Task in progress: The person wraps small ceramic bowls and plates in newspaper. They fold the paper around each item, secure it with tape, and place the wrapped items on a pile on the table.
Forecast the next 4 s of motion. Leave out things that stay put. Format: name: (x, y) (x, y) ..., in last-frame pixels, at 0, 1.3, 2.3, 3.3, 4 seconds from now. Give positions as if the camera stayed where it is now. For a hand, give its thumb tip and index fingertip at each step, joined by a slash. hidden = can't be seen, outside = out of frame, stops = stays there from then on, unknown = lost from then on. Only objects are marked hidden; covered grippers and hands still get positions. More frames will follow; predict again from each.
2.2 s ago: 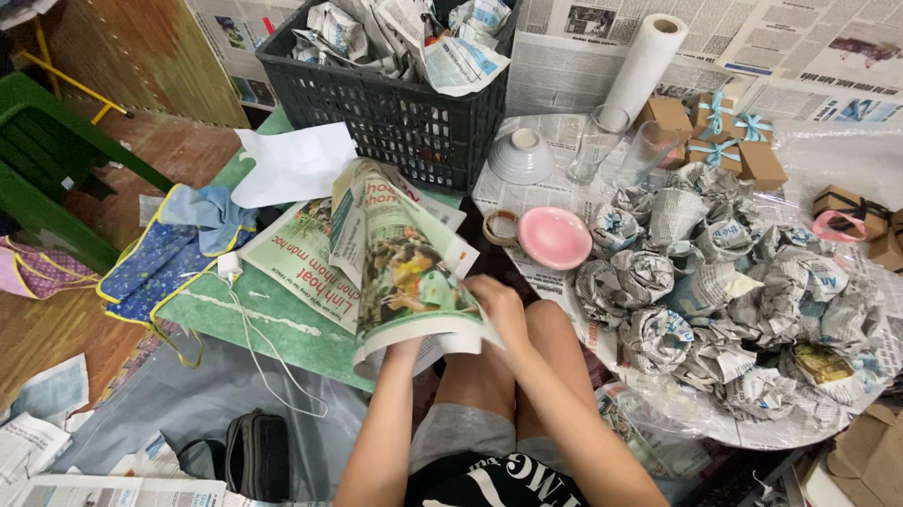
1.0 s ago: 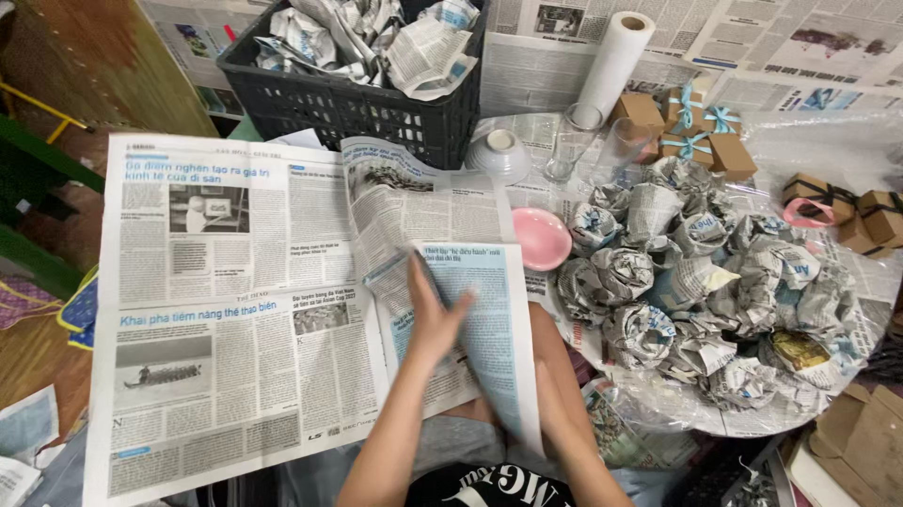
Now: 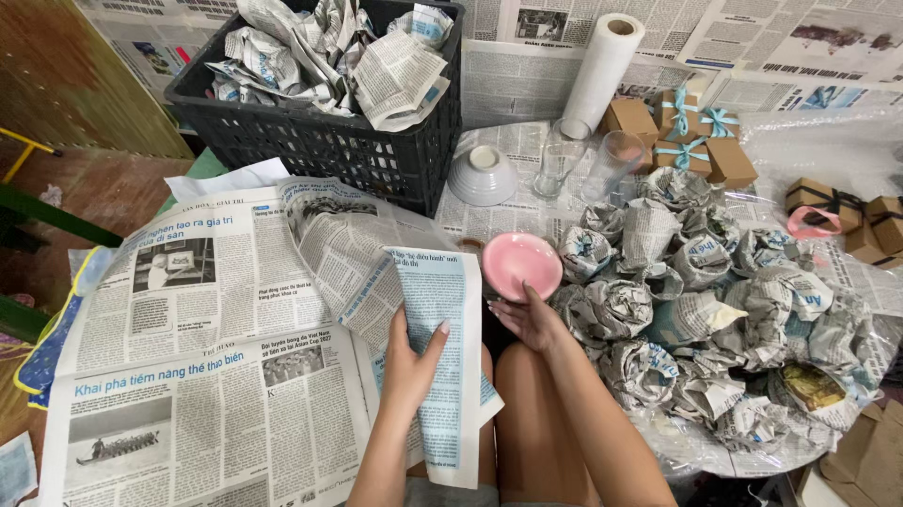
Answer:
pink ceramic plate: (521, 266) (630, 274) (514, 394) (523, 417) (507, 416)
large newspaper sheet: (275, 345) (330, 356) (349, 352) (354, 355) (353, 360)
left hand: (446, 324)/(412, 294) (541, 391)/(523, 338) outside/(565, 479) (527, 467)/(508, 384) (515, 461)/(506, 448)
right hand: (526, 284)/(503, 298) (625, 313)/(586, 313) (545, 403)/(558, 414) (566, 437)/(547, 414) (547, 471)/(538, 443)

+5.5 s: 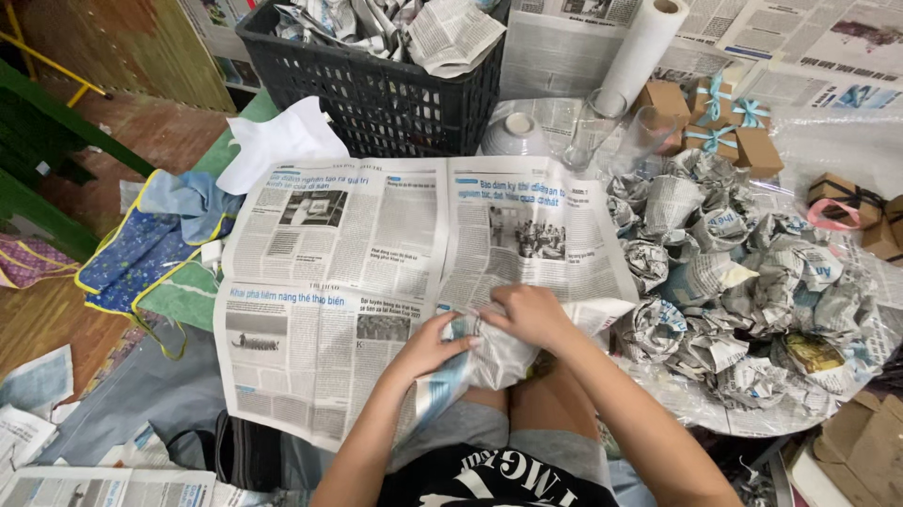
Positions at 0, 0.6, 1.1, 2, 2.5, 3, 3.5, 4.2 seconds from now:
left hand: (477, 344)/(465, 314) (471, 347)/(472, 312) (531, 343)/(532, 306) (589, 330)/(590, 320) (601, 319)/(589, 311) (590, 298)/(591, 291) (577, 292)/(573, 287) (563, 284)/(560, 272)
right hand: (482, 315)/(502, 309) (485, 312)/(487, 297) (613, 316)/(625, 300) (612, 304)/(609, 322) (607, 300)/(602, 316) (617, 295)/(605, 293) (602, 285)/(596, 285) (625, 269)/(620, 265)

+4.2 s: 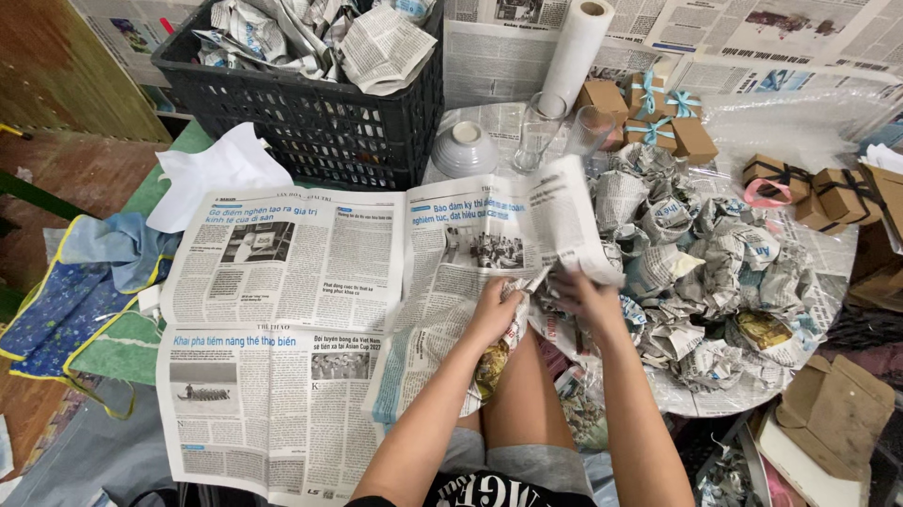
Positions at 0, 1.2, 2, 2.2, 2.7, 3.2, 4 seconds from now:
large newspaper sheet: (378, 321) (364, 322) (358, 316) (357, 320) (354, 317) stops
left hand: (518, 290)/(514, 279) (503, 296)/(492, 299) (498, 295)/(490, 287) (497, 295)/(487, 288) (479, 279)/(466, 281) (472, 275)/(467, 272) (453, 270)/(454, 274)
right hand: (573, 270)/(569, 266) (549, 227)/(553, 216) (485, 247)/(497, 236) (482, 246)/(495, 231) (484, 257)/(494, 240) (485, 267)/(497, 253) (516, 227)/(529, 210)

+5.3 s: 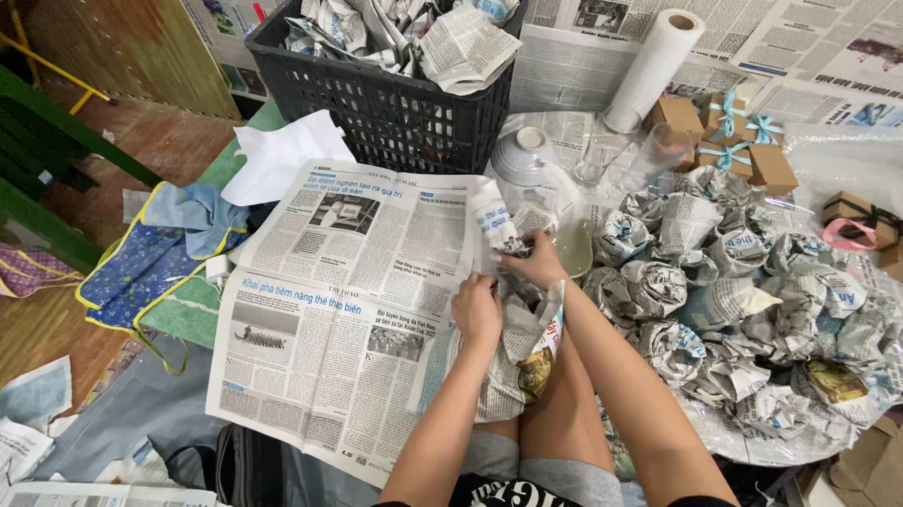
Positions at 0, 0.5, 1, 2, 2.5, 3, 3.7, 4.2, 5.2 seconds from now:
large newspaper sheet: (388, 307) (383, 300) (374, 297) (339, 297) (324, 297) (305, 293) (270, 251) (285, 266) (285, 266)
torn newspaper wrapping piece: hidden hidden (511, 358) (501, 361) (503, 360) (499, 355) (485, 357) (488, 364) (513, 348)
left hand: (497, 287)/(490, 280) (492, 284)/(489, 282) (509, 289)/(504, 290) (459, 279)/(465, 257) (431, 261)/(429, 242) (418, 315)/(404, 313) (359, 202)/(359, 168) (397, 405)/(377, 400) (458, 360)/(428, 332)
right hand: (503, 262)/(529, 241) (509, 260)/(519, 240) (508, 203)/(528, 184) (471, 301)/(488, 267) (484, 295)/(483, 275) (491, 286)/(485, 278) (495, 283)/(489, 277) (483, 337)/(489, 316) (508, 397)/(518, 382)

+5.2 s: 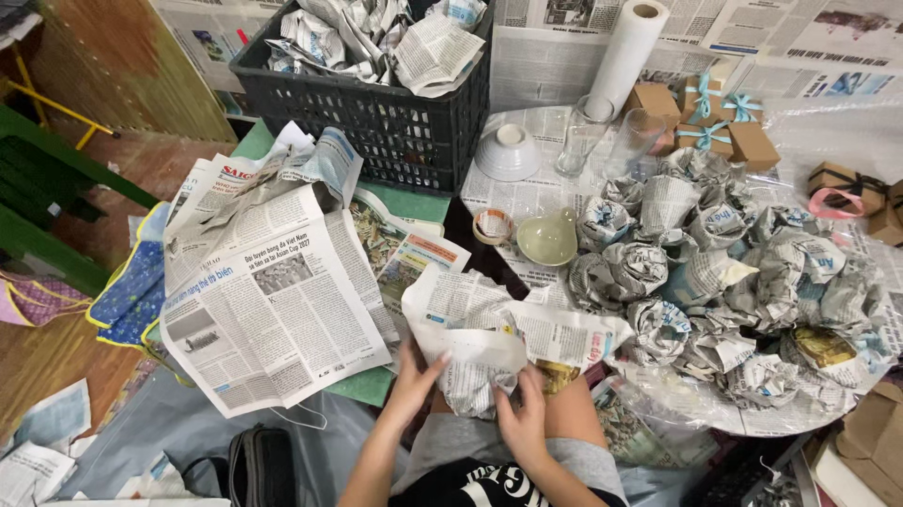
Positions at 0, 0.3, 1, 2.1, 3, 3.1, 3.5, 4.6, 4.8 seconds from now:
torn newspaper wrapping piece: (501, 338) (508, 340) (506, 346) (493, 356) (494, 366) (497, 364) (501, 365) (490, 372) (486, 374)
left hand: (447, 353)/(418, 328) (464, 345)/(461, 332) (462, 351)/(469, 321) (479, 314)/(484, 306) (495, 408)/(495, 368) (497, 408)/(495, 365) (497, 398)/(497, 367) (495, 391)/(483, 341) (489, 394)/(483, 345)
right hand: (499, 386)/(508, 371) (509, 381)/(554, 357) (508, 368)/(570, 324) (503, 409)/(479, 395) (501, 388)/(514, 350) (501, 383)/(509, 352) (520, 336)/(543, 298) (488, 404)/(482, 343) (485, 404)/(483, 346)

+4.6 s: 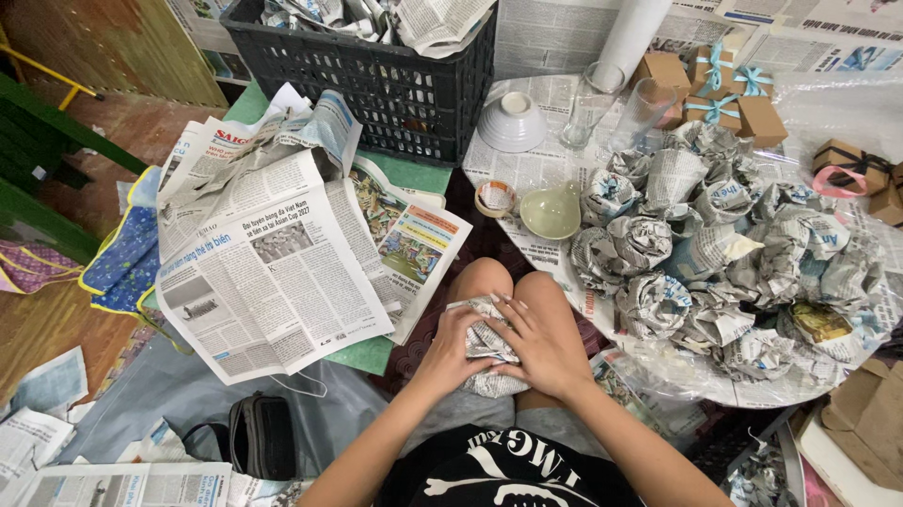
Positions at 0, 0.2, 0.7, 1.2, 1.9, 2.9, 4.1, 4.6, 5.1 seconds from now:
torn newspaper wrapping piece: (491, 345) (486, 347) (477, 347) (481, 343) (487, 346) (498, 344) (541, 298) stops
left hand: (495, 364)/(484, 314) (490, 367)/(484, 318) (444, 333)/(432, 303) (476, 343)/(466, 306) (492, 350)/(479, 304) (486, 336)/(491, 313) (538, 278)/(533, 244) (554, 324)/(554, 258) (552, 316)/(552, 265)
right hand: (488, 377)/(483, 317) (485, 376)/(484, 319) (485, 373)/(483, 318) (483, 368)/(486, 317) (494, 344)/(496, 304) (507, 307)/(505, 294) (550, 267)/(548, 256) (549, 310)/(556, 260) (548, 335)/(556, 268)

